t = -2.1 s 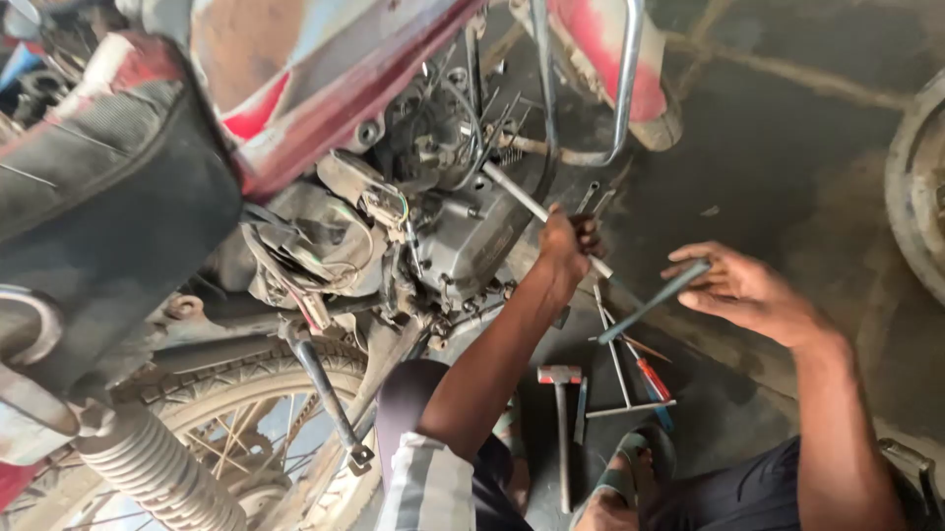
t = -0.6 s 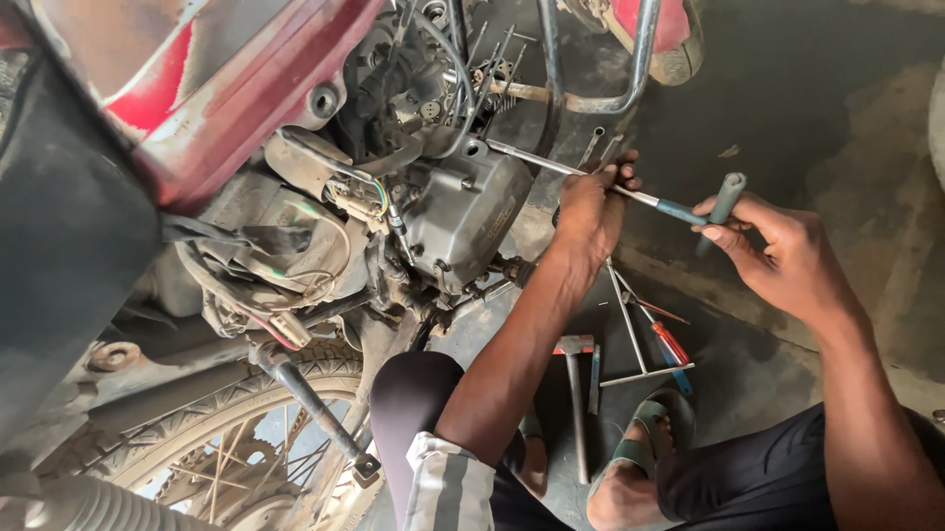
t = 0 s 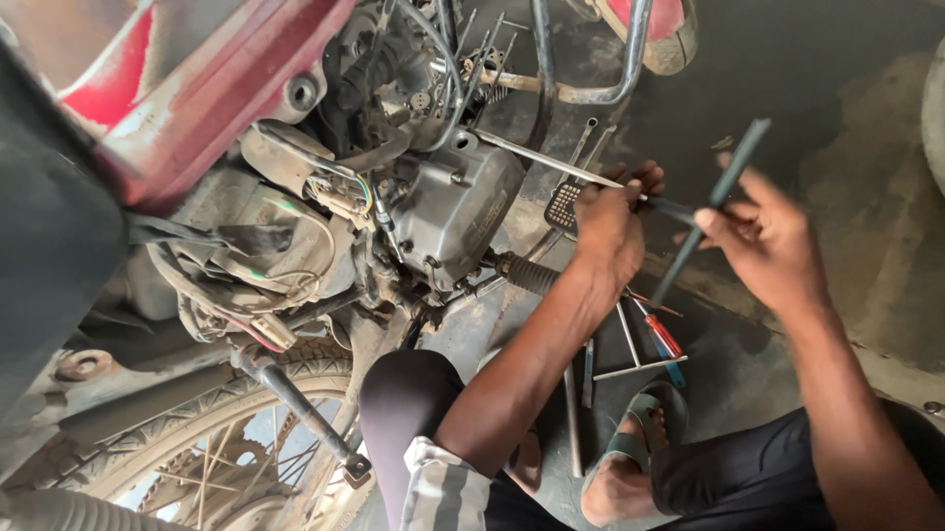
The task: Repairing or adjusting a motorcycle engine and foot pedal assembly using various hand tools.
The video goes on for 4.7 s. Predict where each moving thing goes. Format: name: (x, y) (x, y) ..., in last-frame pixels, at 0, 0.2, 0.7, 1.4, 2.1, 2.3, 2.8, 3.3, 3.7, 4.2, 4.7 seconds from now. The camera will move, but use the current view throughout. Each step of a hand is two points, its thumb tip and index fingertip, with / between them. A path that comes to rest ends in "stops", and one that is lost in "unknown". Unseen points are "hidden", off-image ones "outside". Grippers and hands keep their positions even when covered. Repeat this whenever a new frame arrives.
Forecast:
T-handle socket wrench with teal handle: (620, 187) (620, 179) (623, 177) (621, 176) (617, 168) (612, 167) (614, 174) (598, 191) (599, 193) (595, 197) (578, 196)
left hand: (633, 182)/(622, 166) (627, 174)/(625, 160) (623, 167)/(610, 154) (635, 176)/(631, 157) (624, 167)/(621, 150) (622, 165)/(617, 151) (623, 175)/(611, 163) (611, 181)/(600, 166) (598, 182)/(594, 169) (588, 187)/(578, 169) (571, 184)/(567, 174)
right hand: (706, 217)/(719, 164) (730, 200)/(731, 159) (785, 238)/(752, 224) (721, 192)/(754, 141) (779, 244)/(737, 238) (741, 233)/(718, 210) (725, 238)/(705, 180) (703, 274)/(685, 264) (682, 271)/(684, 220) (710, 229)/(702, 195) (655, 217)/(642, 261)

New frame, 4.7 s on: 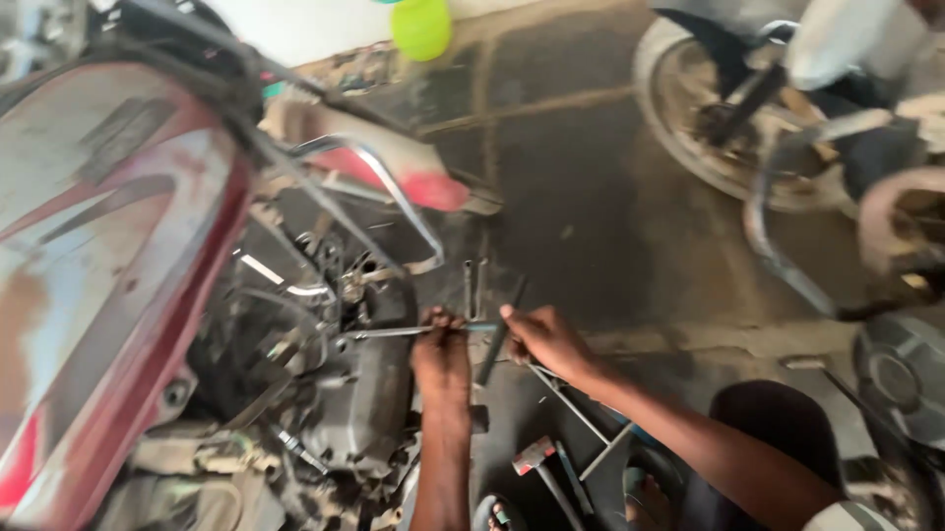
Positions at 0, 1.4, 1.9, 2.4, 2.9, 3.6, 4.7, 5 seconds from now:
T-handle socket wrench with teal handle: (447, 327) (454, 324) (449, 323) (459, 337) (459, 341) (462, 339) (463, 344) (457, 338)
left hand: (444, 317)/(436, 312) (442, 314)/(435, 304) (435, 316)/(436, 308) (443, 331)/(447, 321) (451, 336)/(453, 324) (450, 333)/(451, 326) (442, 333)/(441, 329) (441, 329)/(438, 329)
right hand: (506, 315)/(520, 352) (504, 318)/(523, 319) (500, 307)/(514, 316) (522, 337)/(502, 318) (529, 341)/(496, 329) (537, 298)/(528, 287) (578, 348)/(572, 356) (578, 344)/(539, 338)

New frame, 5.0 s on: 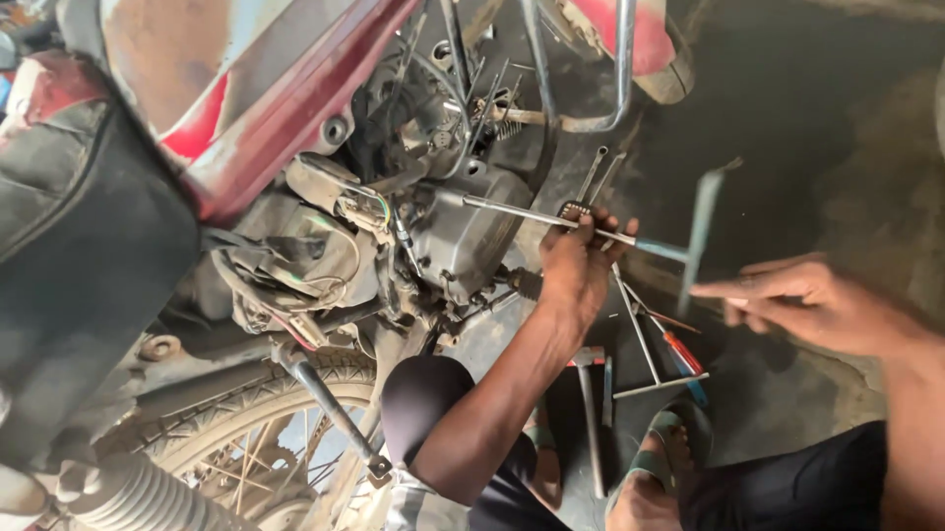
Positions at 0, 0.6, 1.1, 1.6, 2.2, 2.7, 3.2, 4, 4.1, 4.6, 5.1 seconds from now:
T-handle socket wrench with teal handle: (605, 233) (599, 242) (607, 239) (608, 235) (613, 225) (608, 229) (613, 227) (602, 277) (595, 280) (565, 298) (570, 300)
left hand: (588, 216)/(587, 214) (580, 222)/(581, 215) (585, 219)/(587, 215) (580, 215)/(582, 211) (581, 204)/(585, 201) (579, 206)/(586, 208) (585, 208)/(587, 203) (569, 257)/(572, 256) (561, 260)/(567, 259) (541, 277)/(547, 273) (533, 272)/(539, 272)
right hand: (739, 305)/(697, 278) (695, 336)/(667, 321) (724, 283)/(702, 261) (703, 308)/(689, 295) (719, 245)/(699, 217) (703, 261)/(700, 240) (700, 253)/(711, 238) (696, 302)/(681, 279) (683, 301)/(669, 278) (658, 346)/(624, 317) (644, 315)/(641, 287)

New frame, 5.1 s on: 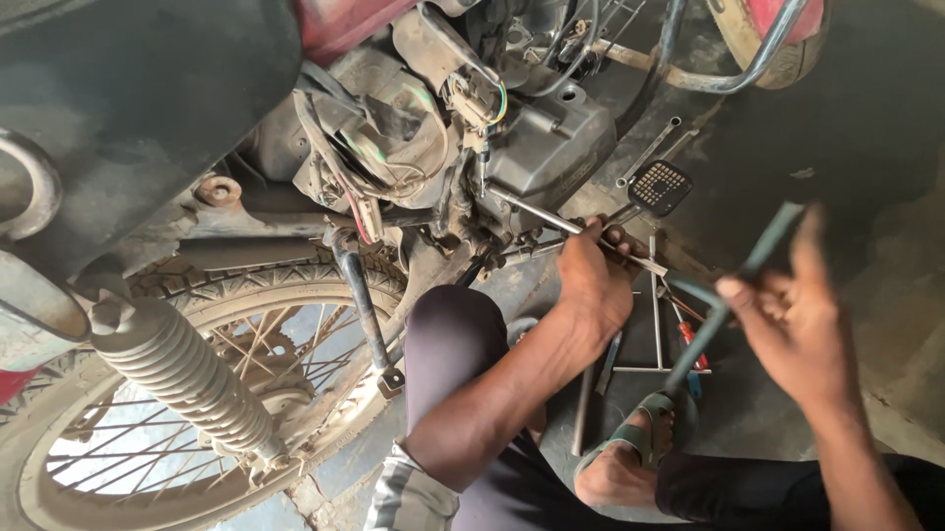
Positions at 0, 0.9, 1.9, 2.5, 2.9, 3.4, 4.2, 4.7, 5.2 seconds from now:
left hand: (597, 221)/(604, 222) (578, 208)/(590, 217) (572, 204)/(579, 211) (570, 208)/(575, 212) (568, 207)/(577, 212) (568, 211)/(575, 215) (554, 206)/(567, 206) stops
right hand: (720, 294)/(728, 263) (754, 329)/(735, 303) (756, 368)/(723, 337) (740, 415)/(703, 372) (722, 378)/(701, 356) (744, 324)/(769, 254) (731, 286)/(706, 279) (711, 323)/(720, 303) (733, 310)/(773, 259)

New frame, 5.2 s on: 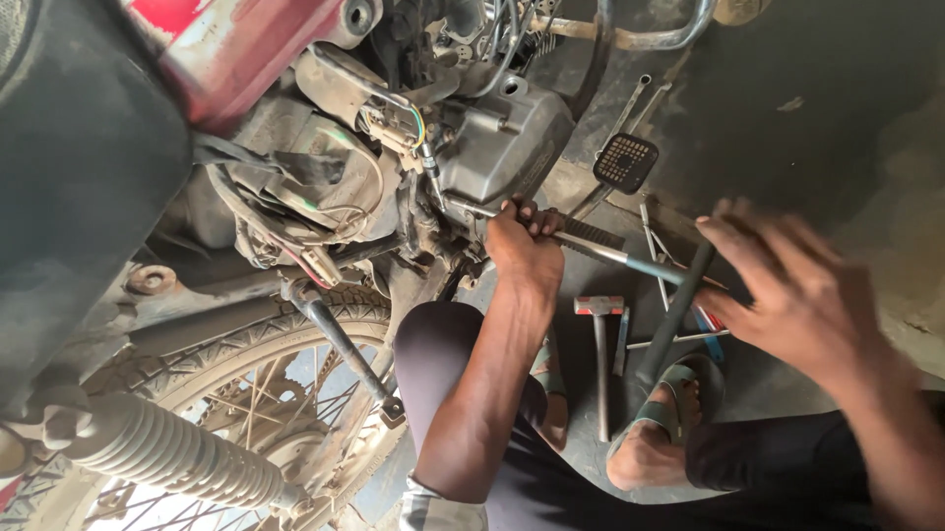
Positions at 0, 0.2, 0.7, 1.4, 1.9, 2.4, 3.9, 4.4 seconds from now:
T-handle socket wrench with teal handle: (598, 249) (597, 248) (600, 249) (602, 245) (601, 240) (602, 243) (601, 246) (617, 251)
right hand: (684, 283)/(715, 224) (687, 286)/(655, 316) (717, 281)/(705, 244) (694, 266)/(706, 249) (719, 253)/(732, 208) (709, 260)/(734, 218) (706, 264)/(702, 245) (716, 299)/(685, 251)

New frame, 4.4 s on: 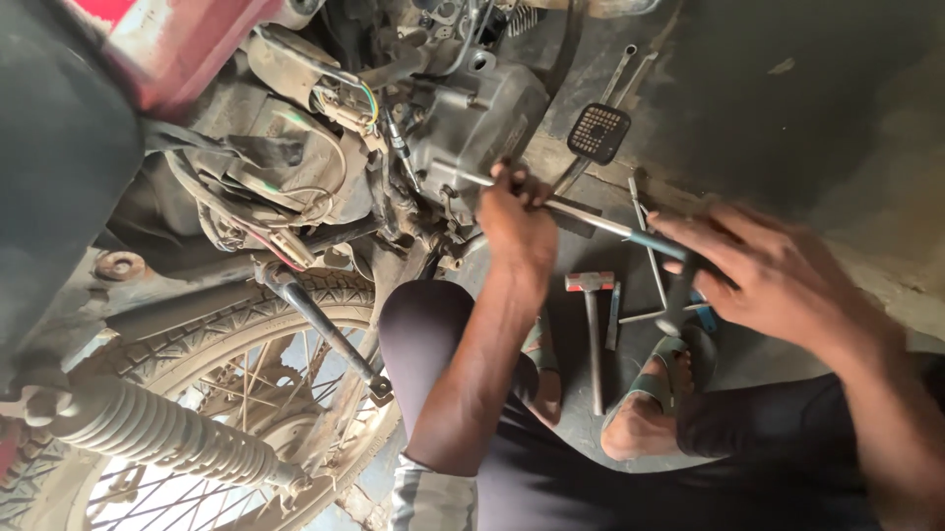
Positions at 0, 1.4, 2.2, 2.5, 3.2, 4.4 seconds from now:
T-handle socket wrench with teal handle: (598, 220) (595, 251) (598, 261) (605, 257) (606, 240) (600, 250)
left hand: (499, 170)/(505, 160) (534, 209)/(552, 202) (608, 261)/(607, 261) (598, 259)/(595, 259) (575, 278)/(571, 277) (535, 342)/(527, 338)
right hand: (696, 263)/(663, 215) (677, 301)/(626, 284) (682, 394)/(651, 379) (692, 353)/(665, 325) (715, 281)/(702, 223) (696, 249)/(695, 250)

